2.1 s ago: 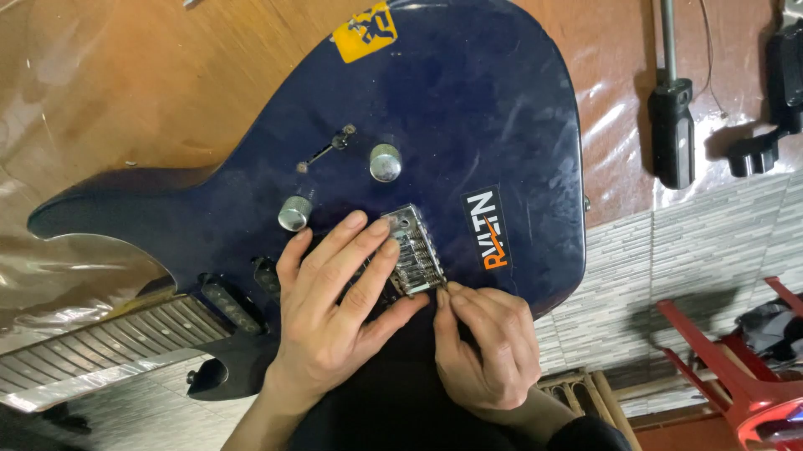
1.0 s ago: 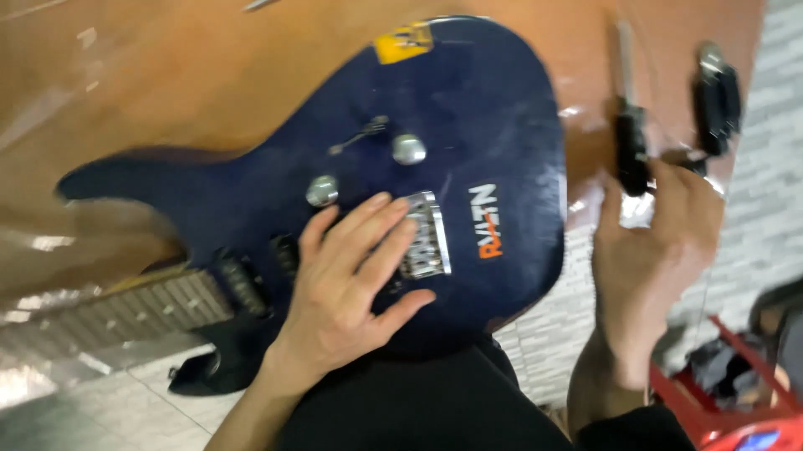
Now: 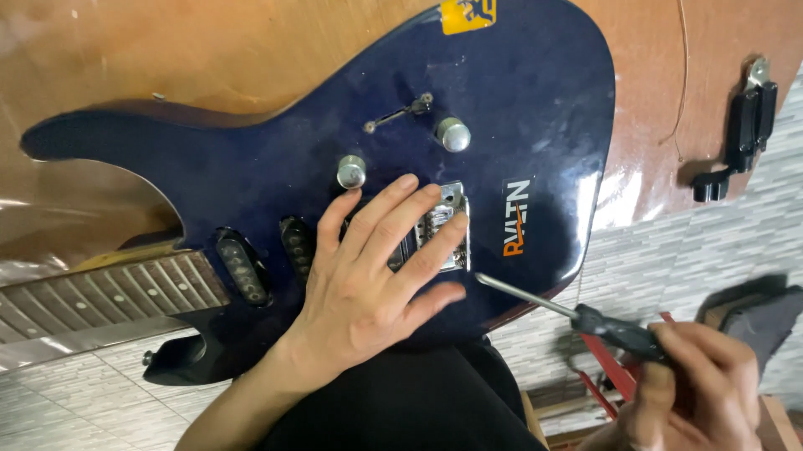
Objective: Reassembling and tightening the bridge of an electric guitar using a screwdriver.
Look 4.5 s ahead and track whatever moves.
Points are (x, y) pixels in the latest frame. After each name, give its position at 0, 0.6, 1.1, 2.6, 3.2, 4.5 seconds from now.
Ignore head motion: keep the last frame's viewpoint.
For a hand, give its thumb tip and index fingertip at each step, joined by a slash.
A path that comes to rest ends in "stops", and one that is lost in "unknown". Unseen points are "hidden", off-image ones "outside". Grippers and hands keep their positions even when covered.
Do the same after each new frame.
black-handled screwdriver: (587, 321) (546, 318) (531, 314) (505, 315) (494, 319) (492, 332)
left hand: (470, 275)/(461, 222) (435, 243)/(448, 219) (434, 246)/(449, 220) (435, 245)/(453, 218) (436, 249)/(453, 219) (435, 252)/(449, 226)
right hand: (661, 344)/(661, 323) (640, 360)/(633, 351) (606, 379)/(634, 334) (541, 377)/(541, 390) (537, 400)/(523, 354) (533, 360)/(529, 348)

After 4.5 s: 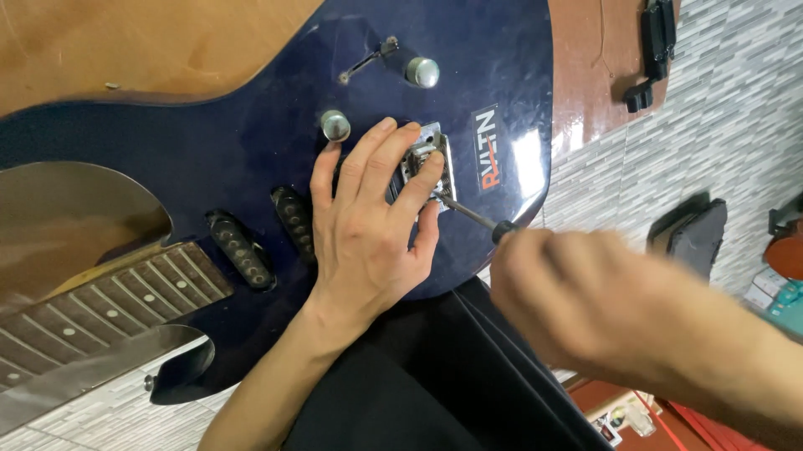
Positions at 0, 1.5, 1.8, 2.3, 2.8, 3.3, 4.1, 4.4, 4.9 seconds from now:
black-handled screwdriver: (504, 233) (503, 241) (497, 222) (511, 244) (511, 234) (512, 234) (507, 237) (528, 237) (514, 230)
left hand: (429, 193)/(437, 160) (428, 191)/(448, 160) (434, 193)/(450, 160) (433, 197)/(449, 166) (449, 198)/(437, 144) (453, 197)/(437, 136) (449, 206)/(434, 142) stops
right hand: (542, 256)/(535, 249) (564, 276)/(524, 224) (546, 237)/(521, 209) (516, 257)/(567, 300) (578, 276)/(558, 267) (541, 279)/(522, 238) (554, 274)/(522, 225) (522, 255)/(530, 234) (545, 245)/(535, 221)

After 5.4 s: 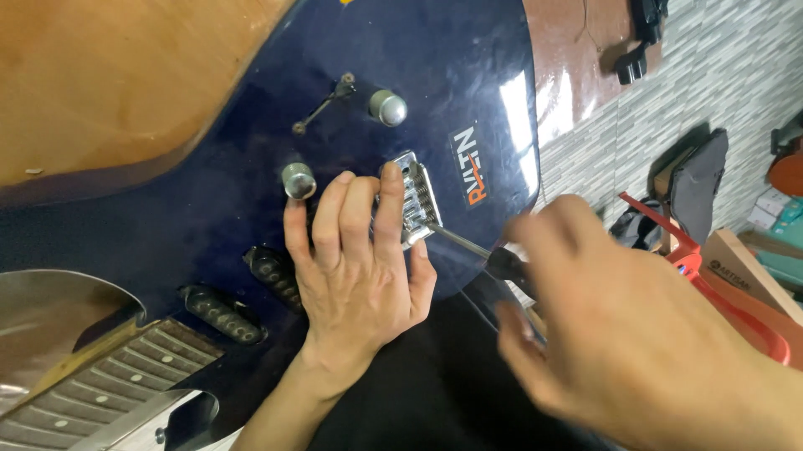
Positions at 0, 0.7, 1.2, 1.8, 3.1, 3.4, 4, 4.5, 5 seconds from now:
black-handled screwdriver: (502, 263) (494, 259) (498, 270) (492, 272) (484, 257) (500, 269) (486, 261) (479, 257) (486, 279)
right hand: (501, 314)/(519, 253) (542, 292)/(529, 271) (494, 276)/(542, 329) (501, 300)/(504, 247) (514, 267)/(496, 244) (493, 275)/(544, 331) (560, 312)/(500, 244) (526, 316)/(487, 257) (509, 306)/(494, 251)

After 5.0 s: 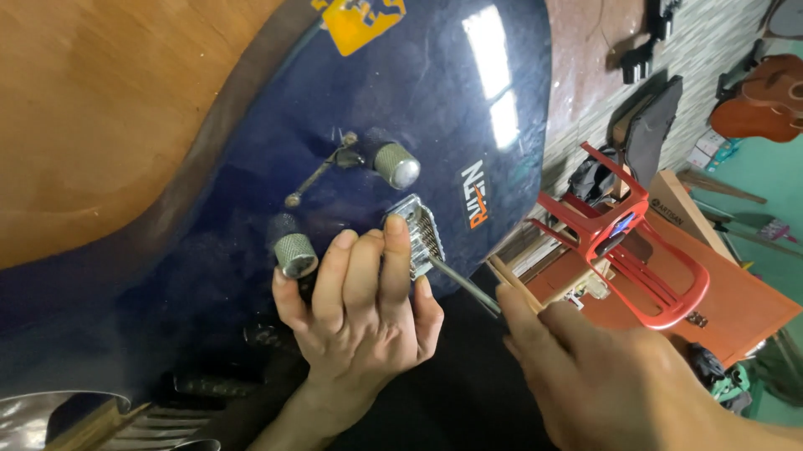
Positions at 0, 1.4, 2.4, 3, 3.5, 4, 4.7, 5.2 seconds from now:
black-handled screwdriver: (499, 312) (509, 316) (544, 282) (514, 279) (512, 297) (496, 316) (483, 320) (513, 320)
left hand: (422, 288)/(397, 223) (425, 285)/(386, 229) (445, 297)/(382, 231) (442, 295)/(365, 242) (410, 283)/(415, 290) (407, 280)/(412, 288) (408, 278)/(406, 293) (415, 273)/(415, 294)
right hand: (522, 338)/(508, 284) (506, 346)/(517, 294) (553, 289)/(519, 269) (502, 291)/(498, 259) (525, 312)/(509, 277) (539, 323)/(510, 300) (516, 344)/(496, 292) (506, 345)/(506, 276)

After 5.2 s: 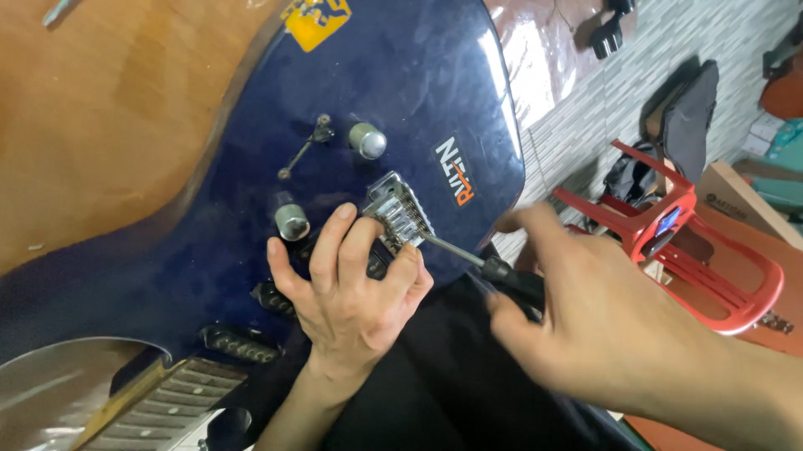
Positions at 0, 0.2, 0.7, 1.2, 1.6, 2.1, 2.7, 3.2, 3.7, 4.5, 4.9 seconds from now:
black-handled screwdriver: (494, 269) (476, 266) (483, 275) (482, 270) (482, 271) (589, 94) (523, 58) (516, 51) stops
left hand: (408, 239)/(409, 258) (404, 243)/(407, 261) (400, 242)/(404, 258) (401, 239)/(400, 263) (401, 245)/(401, 277) (424, 266)/(421, 275) (424, 257)/(401, 223) (435, 256)/(387, 231) (417, 260)/(383, 235) (419, 259)/(384, 228) (410, 255)/(383, 226)
right hand: (495, 298)/(495, 239) (505, 290)/(481, 250) (495, 303)/(495, 252) (477, 271)/(488, 313) (480, 267)/(508, 316) (595, 109)/(593, 78) (520, 66)/(534, 33) (508, 64)/(531, 25) (427, 231)/(436, 214) (430, 247)/(435, 217) (440, 237)/(439, 225)

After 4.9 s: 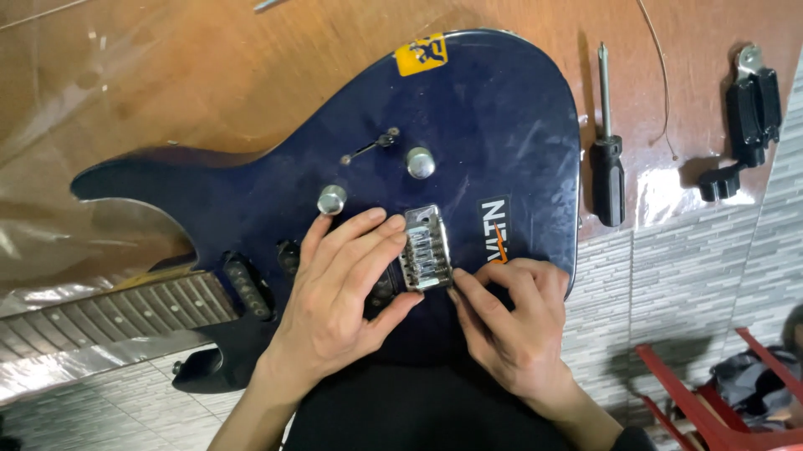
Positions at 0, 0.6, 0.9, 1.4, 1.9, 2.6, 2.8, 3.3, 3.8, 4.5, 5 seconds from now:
small metal saddle screw: hidden hidden hidden hidden hidden (462, 266) (457, 264) (439, 256) (443, 258) (436, 255) (441, 262)
left hand: (419, 286)/(403, 240) (403, 313)/(387, 253) (399, 307)/(388, 251) (394, 311)/(383, 257) (396, 312)/(393, 266) (407, 279)/(417, 270) (417, 282)/(419, 273) (420, 288)/(417, 275) (433, 304)/(420, 270) (424, 302)/(417, 269) (425, 289)/(416, 272)
right hand: (456, 286)/(459, 271) (463, 299)/(477, 265) (480, 52)/(470, 59) outside unknown

